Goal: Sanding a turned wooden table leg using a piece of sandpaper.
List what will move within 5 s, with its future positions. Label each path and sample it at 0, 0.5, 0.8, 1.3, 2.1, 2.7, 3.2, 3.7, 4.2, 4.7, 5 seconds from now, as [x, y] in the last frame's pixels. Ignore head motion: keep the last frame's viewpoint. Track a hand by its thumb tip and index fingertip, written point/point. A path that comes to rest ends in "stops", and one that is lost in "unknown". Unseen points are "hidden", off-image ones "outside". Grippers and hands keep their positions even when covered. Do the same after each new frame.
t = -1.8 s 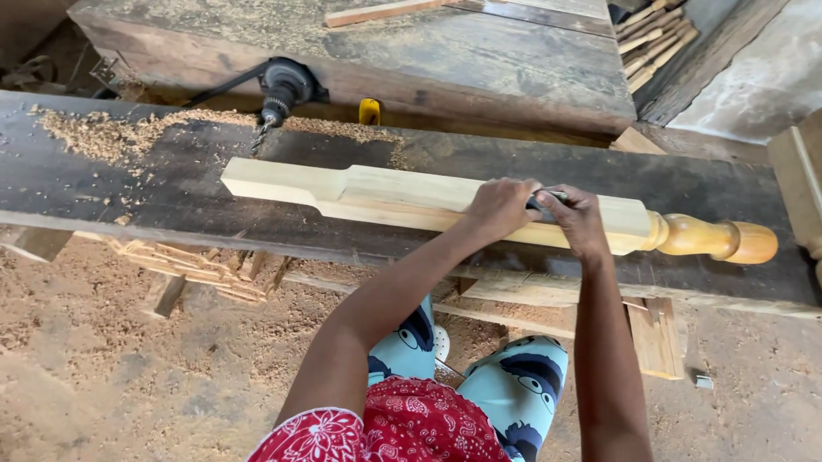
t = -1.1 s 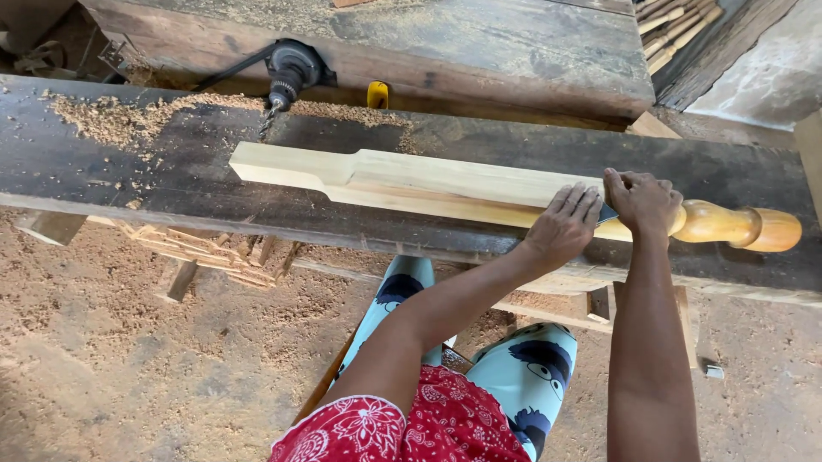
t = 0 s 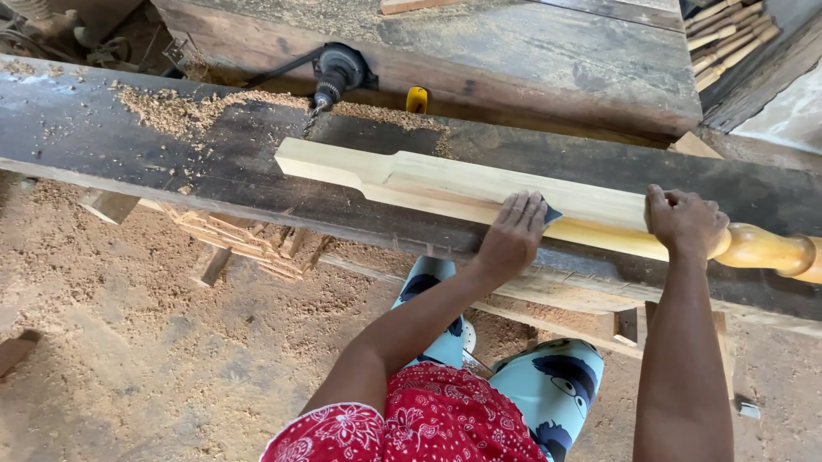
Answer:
folded dark sandpaper: [550, 214] [442, 181] [575, 204] [416, 157] [386, 161] [345, 166] [346, 164] [277, 156] [380, 166] [341, 145] [369, 155]
left hand: [538, 221]/[533, 200] [443, 192]/[439, 173] [567, 212]/[561, 191] [431, 164]/[424, 155] [381, 170]/[378, 154] [339, 176]/[340, 154] [338, 183]/[333, 160] [293, 167]/[270, 140] [354, 175]/[358, 149] [336, 154]/[328, 134] [350, 154]/[351, 132]

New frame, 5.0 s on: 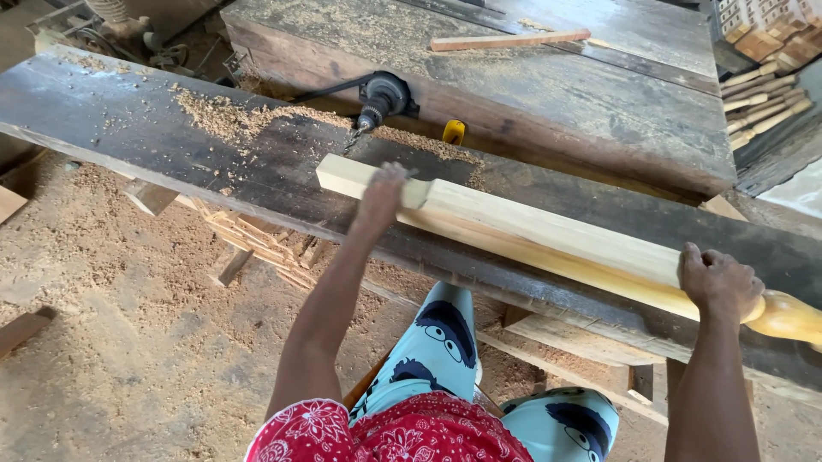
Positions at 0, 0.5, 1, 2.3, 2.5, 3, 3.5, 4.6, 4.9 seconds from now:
folded dark sandpaper: [408, 184] [382, 166] [335, 157] [415, 197] [348, 171] [427, 183] [341, 160] [434, 178] [344, 157]
left hand: [391, 181]/[394, 160] [374, 173]/[374, 164] [340, 164]/[338, 158] [398, 203]/[403, 184] [340, 184]/[345, 161] [418, 191]/[415, 180] [343, 174]/[338, 162] [422, 180]/[418, 181] [351, 160]/[351, 166]

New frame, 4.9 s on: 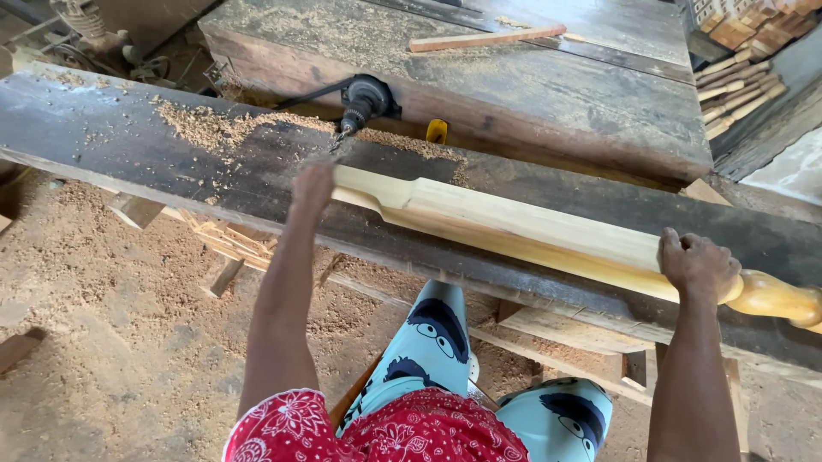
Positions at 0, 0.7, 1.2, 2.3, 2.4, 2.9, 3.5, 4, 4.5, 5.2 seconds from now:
folded dark sandpaper: [324, 163] [384, 180] [366, 173] [309, 171] [315, 178] [371, 187] [406, 196] [325, 166] [341, 166] [347, 160]
left hand: [331, 166]/[331, 172] [379, 183]/[376, 176] [369, 176]/[367, 169] [300, 186]/[305, 159] [309, 192]/[319, 167] [364, 193]/[370, 177] [394, 206]/[395, 186] [324, 180]/[323, 157] [339, 177]/[346, 165] [348, 166]/[357, 158]

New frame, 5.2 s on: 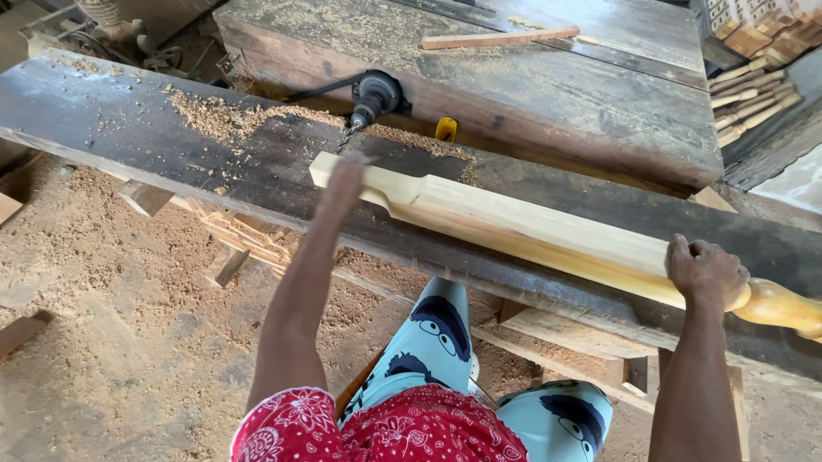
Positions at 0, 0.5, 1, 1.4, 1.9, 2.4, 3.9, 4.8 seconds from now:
folded dark sandpaper: [357, 162] [416, 194] [405, 202] [411, 191] [417, 195] [423, 188] [430, 184] [423, 180]
left hand: [357, 167]/[367, 160] [401, 200]/[399, 185] [412, 204]/[398, 167] [406, 196]/[405, 180] [417, 197]/[409, 187] [427, 190]/[418, 181] [430, 187]/[424, 176] [422, 187]/[416, 184]

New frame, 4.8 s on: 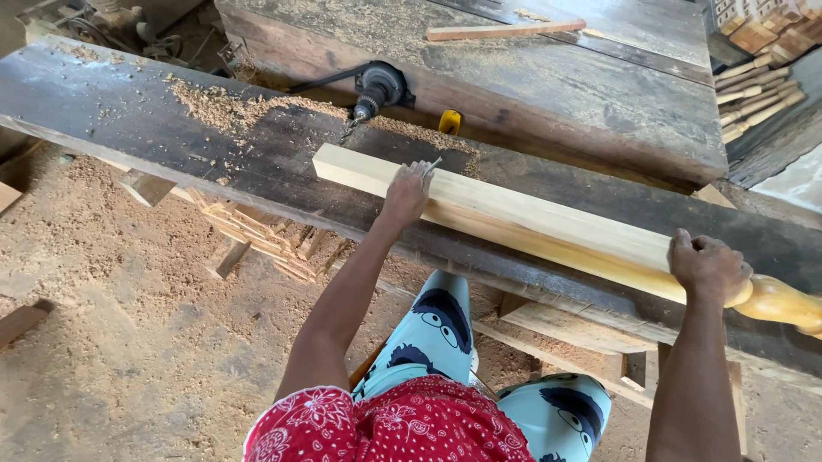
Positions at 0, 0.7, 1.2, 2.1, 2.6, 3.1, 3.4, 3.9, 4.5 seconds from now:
folded dark sandpaper: [430, 168] [434, 169] [431, 176] [436, 165] [430, 176] [420, 199] [437, 167] [420, 194] [417, 198]
left hand: [430, 175]/[423, 173] [432, 178]/[425, 170] [429, 183]/[424, 174] [438, 171]/[428, 170] [430, 183]/[423, 173] [419, 204]/[415, 190] [438, 174]/[432, 164] [421, 199]/[415, 187] [415, 203]/[410, 189]

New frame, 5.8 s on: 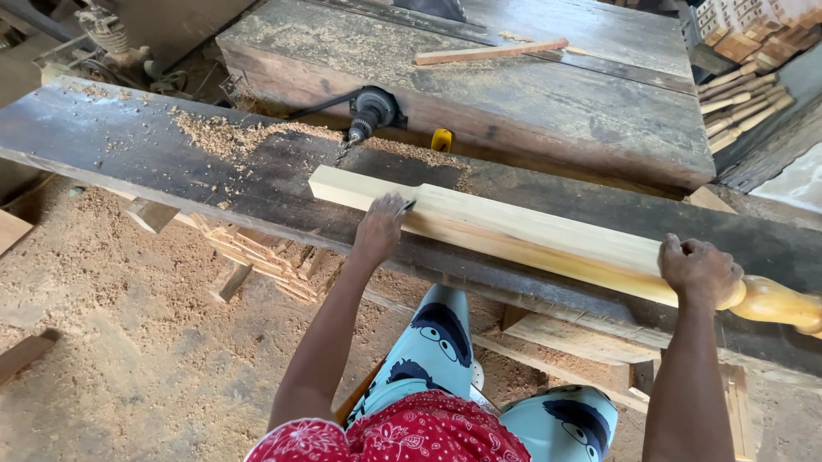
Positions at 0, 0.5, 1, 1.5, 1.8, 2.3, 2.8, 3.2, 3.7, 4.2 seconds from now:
folded dark sandpaper: [407, 205] [409, 185] [409, 197] [405, 213] [381, 180] [413, 182] [423, 183] [418, 187] [420, 181] [423, 182]
left hand: [401, 213]/[400, 195] [403, 191]/[403, 176] [403, 202]/[401, 186] [401, 220]/[399, 206] [375, 184]/[375, 172] [414, 180]/[415, 193] [412, 184]/[406, 187] [411, 186]/[406, 187] [422, 175]/[418, 191] [419, 185]/[414, 189]

